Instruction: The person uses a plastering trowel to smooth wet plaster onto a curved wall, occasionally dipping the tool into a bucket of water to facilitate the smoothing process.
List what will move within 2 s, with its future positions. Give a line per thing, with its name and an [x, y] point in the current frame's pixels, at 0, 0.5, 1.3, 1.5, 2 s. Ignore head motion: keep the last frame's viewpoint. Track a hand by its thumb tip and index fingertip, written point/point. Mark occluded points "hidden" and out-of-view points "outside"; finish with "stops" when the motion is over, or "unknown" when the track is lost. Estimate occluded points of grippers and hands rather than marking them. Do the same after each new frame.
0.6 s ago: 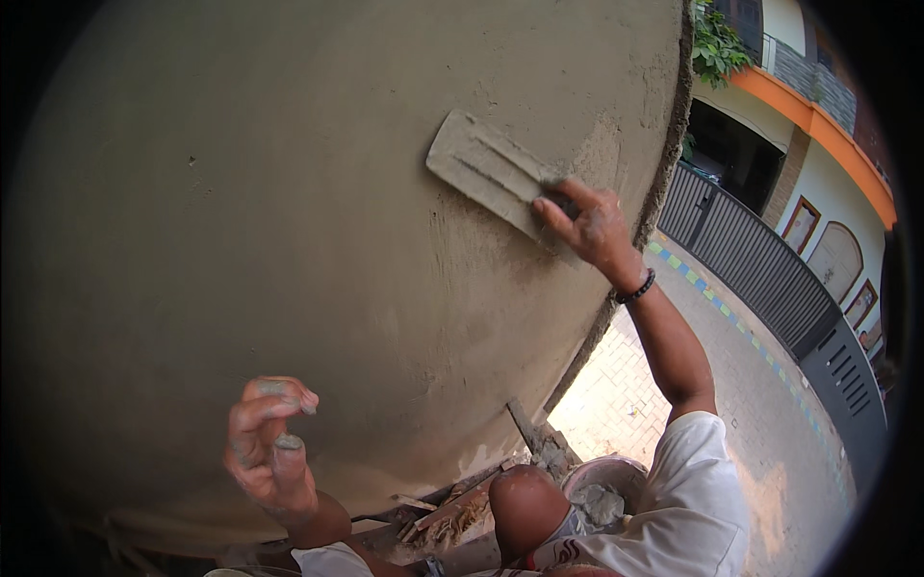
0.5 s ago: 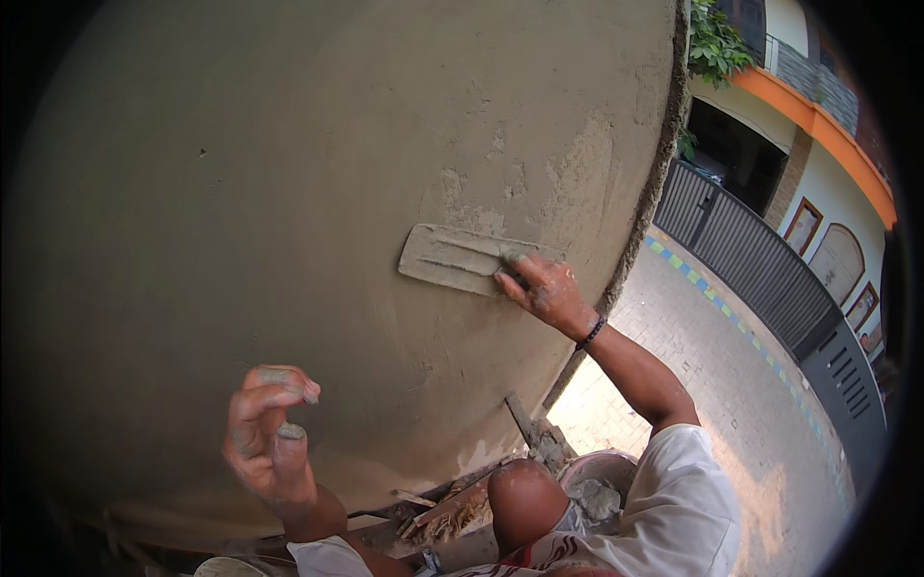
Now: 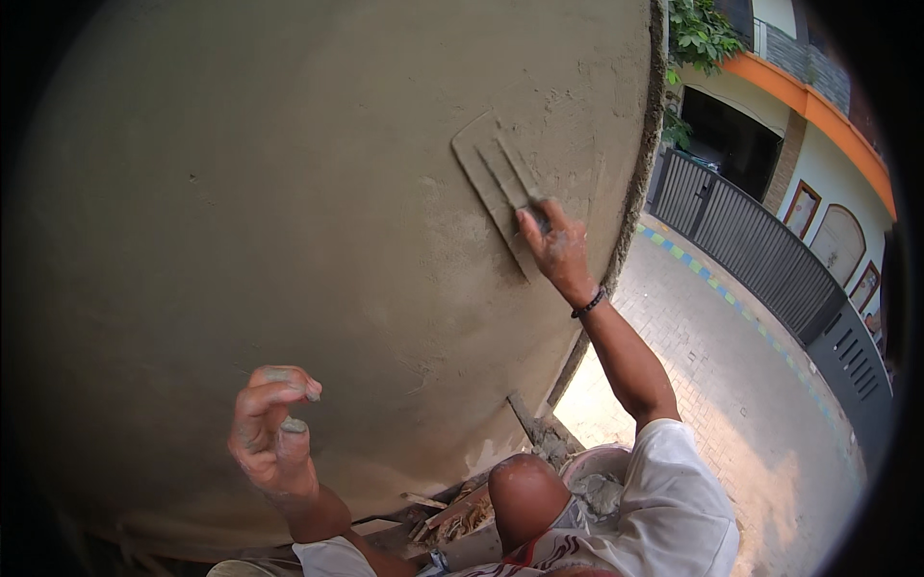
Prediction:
rectangular plastering trowel: [507, 195] [629, 106] [554, 244] [571, 225] [364, 419]
left hand: [296, 419]/[297, 389] [286, 413]/[286, 381] [143, 475]/[135, 419] [136, 473]/[131, 420] [112, 455]/[119, 401]
right hand: [526, 220]/[541, 216] [620, 95]/[618, 101] [560, 256]/[559, 253] [574, 232]/[574, 232] [369, 433]/[382, 427]

